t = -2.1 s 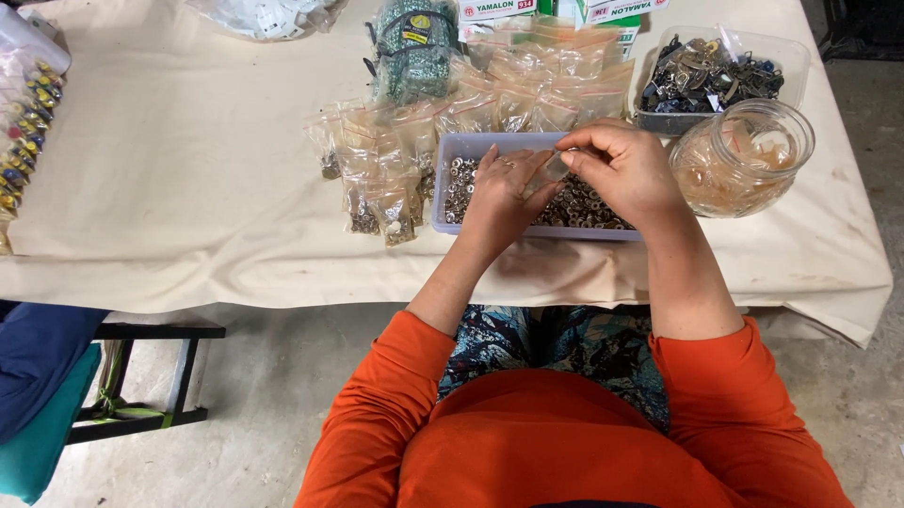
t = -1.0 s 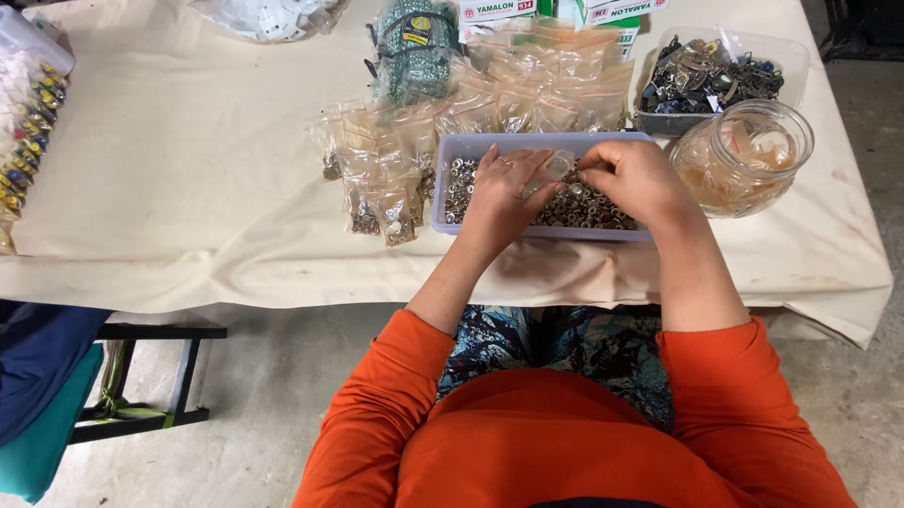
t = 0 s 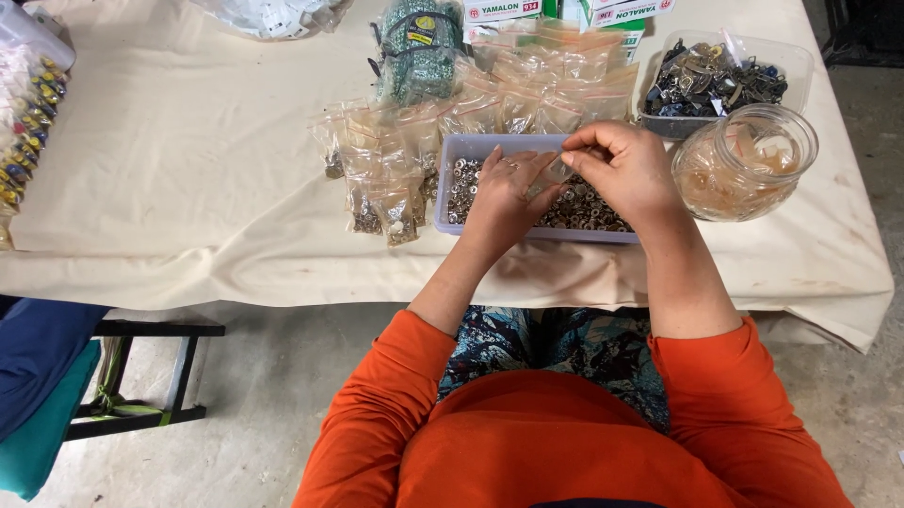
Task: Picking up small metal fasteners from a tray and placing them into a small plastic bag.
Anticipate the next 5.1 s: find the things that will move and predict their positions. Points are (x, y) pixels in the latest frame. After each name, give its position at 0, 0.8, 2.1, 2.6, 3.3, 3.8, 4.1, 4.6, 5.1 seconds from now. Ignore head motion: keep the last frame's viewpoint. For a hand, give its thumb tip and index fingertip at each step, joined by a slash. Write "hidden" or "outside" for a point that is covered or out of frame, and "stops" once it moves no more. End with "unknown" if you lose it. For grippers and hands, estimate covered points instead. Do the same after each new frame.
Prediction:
left hand: (563, 190)/(552, 156) (554, 175)/(538, 139) (562, 193)/(555, 156) (560, 189)/(551, 154) (561, 191)/(553, 155) (560, 190)/(552, 158) (561, 192)/(553, 157) (562, 185)/(552, 146) (562, 191)/(559, 154)
right hand: (574, 160)/(568, 154) (552, 173)/(552, 166) (576, 165)/(564, 161) (565, 213)/(569, 187) (595, 181)/(586, 166) (572, 173)/(566, 157) (572, 173)/(566, 154) (589, 217)/(586, 204) (585, 211)/(584, 206)

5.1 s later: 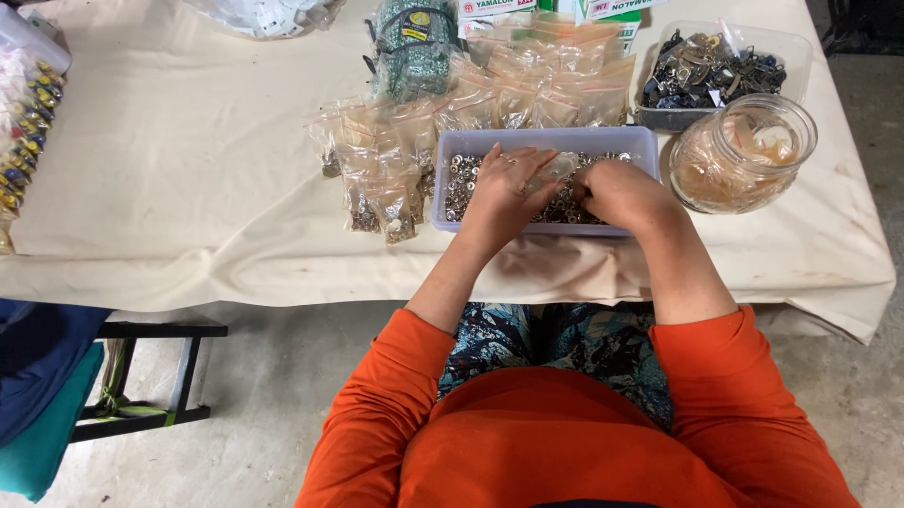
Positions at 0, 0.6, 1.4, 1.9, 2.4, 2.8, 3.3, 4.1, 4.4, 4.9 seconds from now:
small clear zip bag of metal fasteners: (548, 171) (544, 174) (544, 178) (557, 170) (543, 205) (307, 161) (320, 166) (330, 161) stops
small clear zip bag: hidden hidden hidden hidden hidden hidden hidden hidden (752, 135) (715, 136)
left hand: (559, 187)/(554, 150) (558, 191)/(554, 155) (562, 189)/(562, 155) (571, 199)/(567, 176) (554, 224)/(557, 202) (335, 177)/(332, 167) (333, 189)/(321, 178) (305, 180)/(264, 160) (399, 189)/(369, 154) (577, 228)/(569, 168)
right hand: (582, 207)/(581, 201) (580, 153)/(575, 143) (580, 187)/(569, 177) (568, 180)/(584, 120) (548, 212)/(555, 202) (608, 253)/(599, 236) (631, 281)/(616, 260) (773, 121)/(761, 125) (740, 133)/(740, 126) (724, 139)/(732, 137)

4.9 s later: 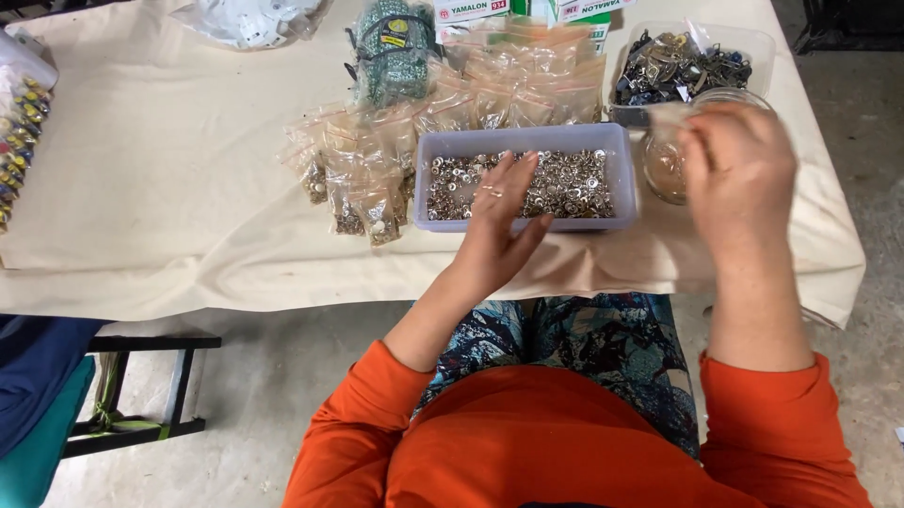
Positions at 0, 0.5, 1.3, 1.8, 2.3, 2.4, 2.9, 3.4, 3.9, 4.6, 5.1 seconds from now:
small clear zip bag: (672, 124) (507, 197) (510, 218) (522, 224) (520, 228) (519, 229) (542, 216) (553, 220) (551, 224) (517, 253) (518, 253)
left hand: (547, 218)/(534, 159) (505, 205)/(487, 155) (508, 231)/(512, 198) (525, 226)/(533, 210) (527, 240)/(512, 240) (529, 238)/(514, 236) (549, 223)/(535, 203) (556, 210)/(558, 196) (551, 213)/(550, 199) (463, 200)/(450, 201) (463, 168)/(449, 174)
right hand: (681, 126)/(688, 124) (533, 188)/(531, 190) (530, 214)/(529, 215) (614, 196)/(636, 201) (629, 188)/(661, 205) (632, 189)/(663, 201) (579, 232)/(565, 218) (561, 221)/(564, 217) (548, 229)/(544, 221) (537, 237)/(537, 239) (537, 241)/(536, 242)

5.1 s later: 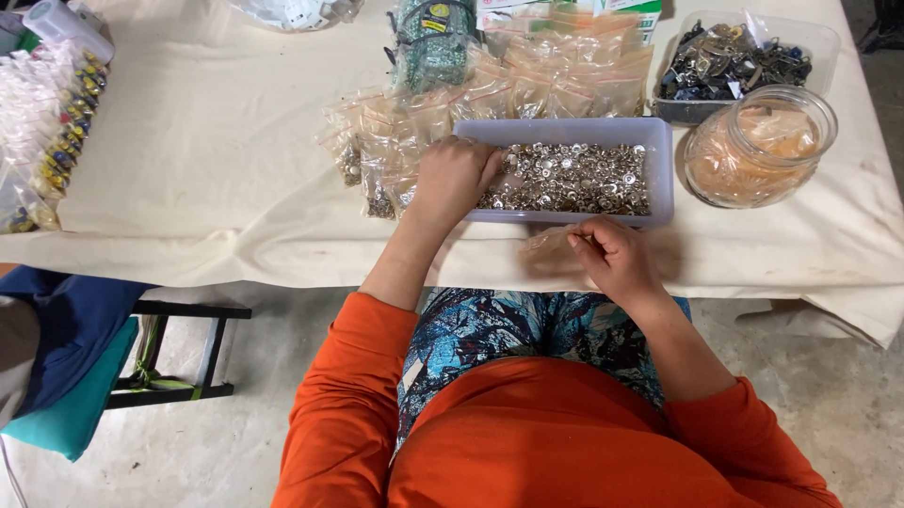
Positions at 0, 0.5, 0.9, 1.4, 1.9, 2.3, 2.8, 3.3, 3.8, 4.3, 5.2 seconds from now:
small clear zip bag: (548, 246) (544, 242) (543, 245) (543, 246) (549, 249) (524, 298) (558, 256) (571, 228) (552, 278) (532, 287) (521, 150)
left hand: (499, 157)/(483, 163) (499, 178)/(478, 188) (501, 183)/(475, 189) (522, 159)/(499, 173) (530, 156)/(507, 165) (565, 200)/(543, 201) (560, 205)/(540, 204) (575, 228)/(601, 211) (553, 299)/(585, 265) (529, 294)/(561, 249) (538, 165)/(527, 123)
right hand: (568, 235)/(568, 235) (568, 234)/(571, 233) (567, 238)/(569, 236) (568, 235)/(570, 237) (580, 242)/(579, 240) (550, 283)/(546, 284) (583, 243)/(573, 238) (578, 237)/(568, 231) (561, 289)/(567, 306) (549, 271)/(517, 267) (574, 180)/(569, 177)

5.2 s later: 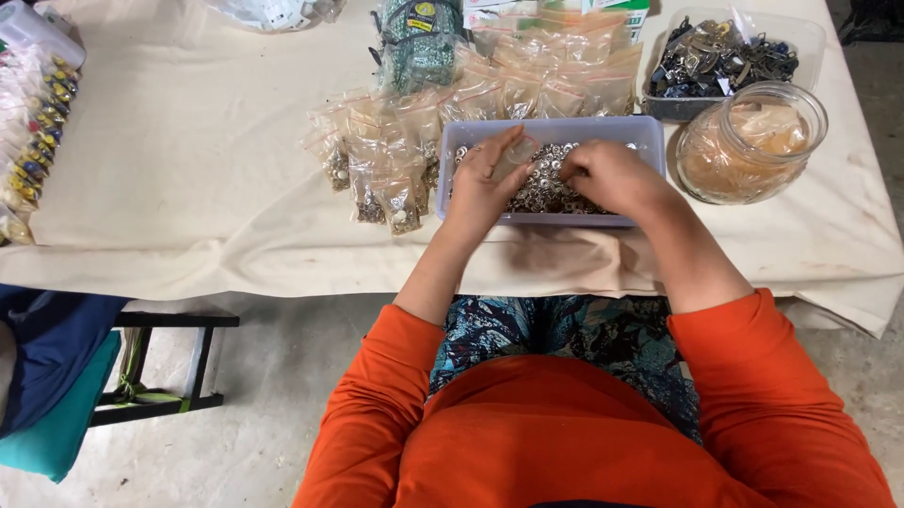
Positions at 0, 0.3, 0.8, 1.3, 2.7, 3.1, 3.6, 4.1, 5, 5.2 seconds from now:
left hand: (534, 168)/(522, 125) (544, 172)/(533, 132) (545, 176)/(536, 135) (543, 177)/(535, 137) (538, 170)/(528, 132) (540, 172)/(528, 135) (541, 174)/(530, 136) stops
right hand: (571, 182)/(565, 179) (581, 163)/(566, 161) (571, 152)/(556, 143) (555, 151)/(540, 147) (580, 162)/(575, 155) (579, 138)/(574, 127) (557, 127)/(556, 120) (550, 151)/(538, 145) (577, 156)/(568, 158) (562, 146)/(552, 146)

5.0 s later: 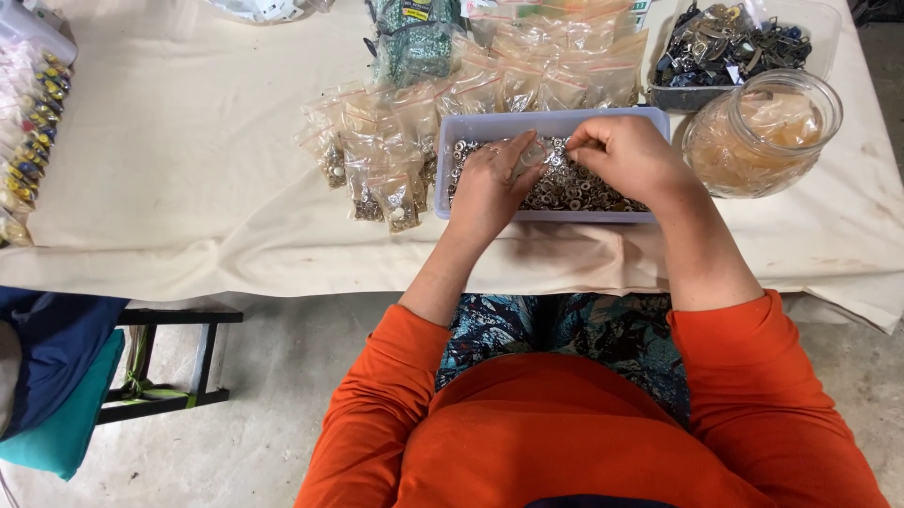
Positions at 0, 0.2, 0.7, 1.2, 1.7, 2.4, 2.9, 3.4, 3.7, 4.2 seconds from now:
right hand: (579, 152)/(570, 153) (564, 141)/(553, 142) (552, 139)/(539, 131) (562, 179)/(560, 175) (555, 141)/(547, 131) (560, 188)/(562, 155) (586, 151)/(580, 148) (580, 142)/(575, 135) (566, 139)/(565, 131) (559, 142)/(547, 131)

